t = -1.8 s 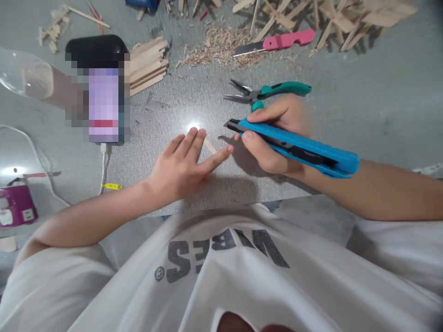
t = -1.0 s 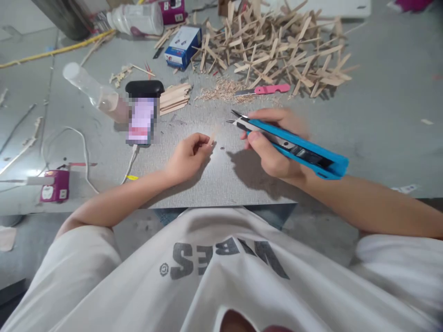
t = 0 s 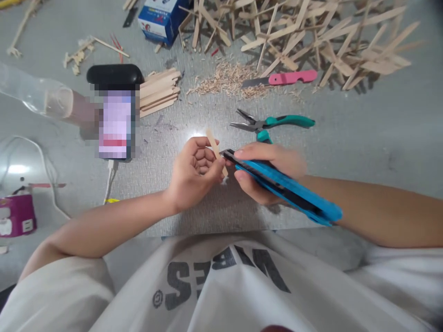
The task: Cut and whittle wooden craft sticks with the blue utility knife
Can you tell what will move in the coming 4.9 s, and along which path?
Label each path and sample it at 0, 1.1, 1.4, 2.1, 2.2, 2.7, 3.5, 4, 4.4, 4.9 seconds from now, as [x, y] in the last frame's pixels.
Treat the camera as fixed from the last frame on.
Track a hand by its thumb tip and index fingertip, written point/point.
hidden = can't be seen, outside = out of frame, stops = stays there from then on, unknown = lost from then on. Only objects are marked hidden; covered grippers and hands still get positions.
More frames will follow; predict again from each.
blue utility knife: [284, 187] [289, 174] [314, 166] [314, 171] [299, 179] [287, 176] [283, 178] [287, 177] [289, 183] [287, 175]
wooden craft stick: [217, 153] [233, 181] [243, 193] [223, 165] [221, 165] stops
left hand: [270, 162]/[252, 148] [251, 163]/[252, 149] [270, 192]/[271, 192] [257, 158]/[256, 157] [251, 153]/[253, 156] [242, 149]/[246, 154] [246, 147]/[251, 153] [246, 150]/[250, 154] [243, 153]/[246, 153] [244, 152]/[246, 153]
right hand: [270, 175]/[269, 159] [274, 159]/[270, 146] [298, 150]/[297, 131] [281, 155]/[277, 142] [275, 163]/[271, 159] [265, 168]/[263, 161] [266, 170]/[258, 159] [264, 165]/[260, 163] [260, 173]/[262, 167] [259, 170]/[260, 165]

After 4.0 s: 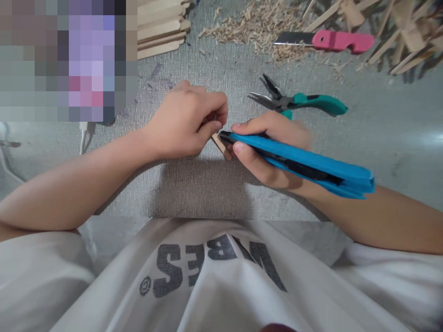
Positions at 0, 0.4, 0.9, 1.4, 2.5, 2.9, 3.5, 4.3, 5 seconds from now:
blue utility knife: [298, 163] [296, 171] [297, 162] [305, 145] [299, 157] [296, 159] [294, 166] [305, 147] [308, 157]
wooden craft stick: [216, 138] [215, 139] [213, 139] [214, 135] [215, 132] stops
left hand: [249, 125]/[253, 132] [245, 129]/[249, 128] [247, 127]/[250, 129] [248, 121]/[253, 125] [250, 121]/[252, 120] [252, 124]/[252, 120] [252, 124]/[252, 121] [267, 121]/[253, 121] [256, 119]/[251, 116]
right hand: [272, 146]/[266, 142] [264, 155]/[267, 149] [264, 152]/[266, 146] [270, 139]/[273, 130] [269, 148]/[269, 128] [269, 148]/[265, 130] [268, 148]/[264, 141] [271, 140]/[271, 129] [279, 140]/[279, 122]

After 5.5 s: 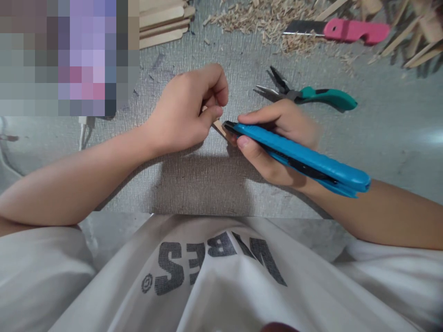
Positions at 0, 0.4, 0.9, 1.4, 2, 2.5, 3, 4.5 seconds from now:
blue utility knife: [298, 157] [293, 158] [302, 150] [295, 163] [299, 152] [305, 149] [312, 142] [357, 94]
wooden craft stick: [218, 125] [218, 125] [214, 105] [214, 109] [218, 111] [219, 110] [218, 110] [225, 116]
teal-handled pliers: [296, 96] [296, 96] [296, 96] [302, 87] [308, 86] [308, 86] [308, 86] [320, 74]
left hand: [259, 116]/[254, 110] [254, 113]/[257, 113] [242, 113]/[237, 115] [246, 118]/[234, 123] [248, 121]/[234, 131] [246, 121]/[233, 133] [246, 123]/[234, 134] [248, 131]/[238, 144]
right hand: [274, 146]/[271, 129] [271, 145]/[272, 129] [282, 147]/[306, 98] [271, 160]/[286, 143] [273, 154]/[280, 136] [276, 149]/[273, 136] [279, 145]/[276, 132] [272, 117]/[285, 135]

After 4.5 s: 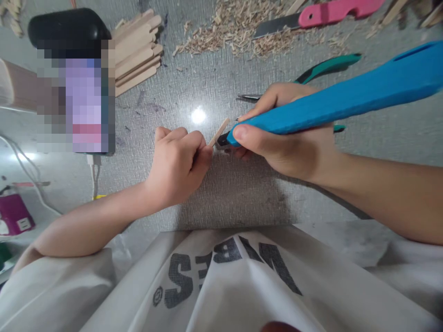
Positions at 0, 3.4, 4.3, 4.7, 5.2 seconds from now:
blue utility knife: [332, 101] hidden [271, 184] [268, 189] [297, 162]
teal-handled pliers: [292, 87] [285, 103] stops
left hand: [240, 147]/[232, 162] [264, 161]/[253, 124] [266, 155]/[249, 116] [261, 153]/[256, 116] [263, 154]/[260, 113]

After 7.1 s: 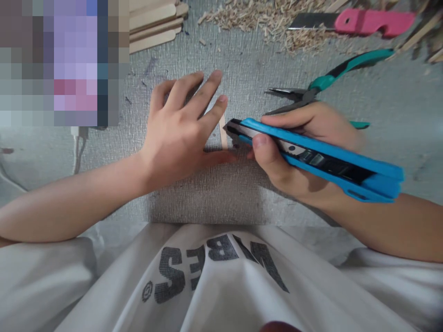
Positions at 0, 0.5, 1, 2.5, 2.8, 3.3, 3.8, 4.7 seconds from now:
blue utility knife: hidden hidden [276, 177] [317, 159] [330, 140] [330, 144] [323, 152] hidden
wooden craft stick: [223, 128] [222, 128] [221, 127] [217, 110] [217, 107] [218, 104] [216, 104] [210, 86]
left hand: [265, 154]/[266, 104] [264, 150]/[265, 103] [262, 151]/[265, 105] [300, 134]/[263, 142] [301, 129]/[264, 138] [298, 124]/[265, 134] [305, 125]/[263, 135] [262, 110]/[263, 114]

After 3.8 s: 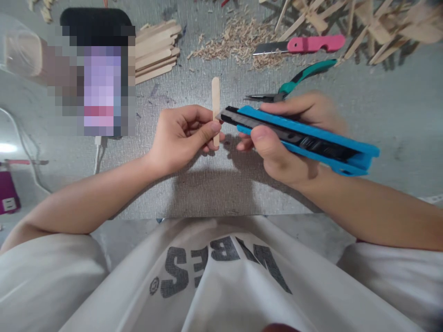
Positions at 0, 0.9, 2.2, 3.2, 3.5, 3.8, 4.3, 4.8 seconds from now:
blue utility knife: [300, 139] hidden [262, 177] [265, 172] [267, 171] [260, 172] [254, 168] [254, 171]
wooden craft stick: [216, 113] [211, 102] [232, 132] [230, 129] [230, 126] [229, 123] [232, 123] [233, 127]
left hand: [280, 119]/[255, 134] [252, 116]/[253, 119] [260, 140]/[266, 145] [261, 137]/[257, 148] [263, 135]/[255, 146] [259, 134]/[252, 146] [271, 140]/[246, 146] [271, 145]/[252, 149]

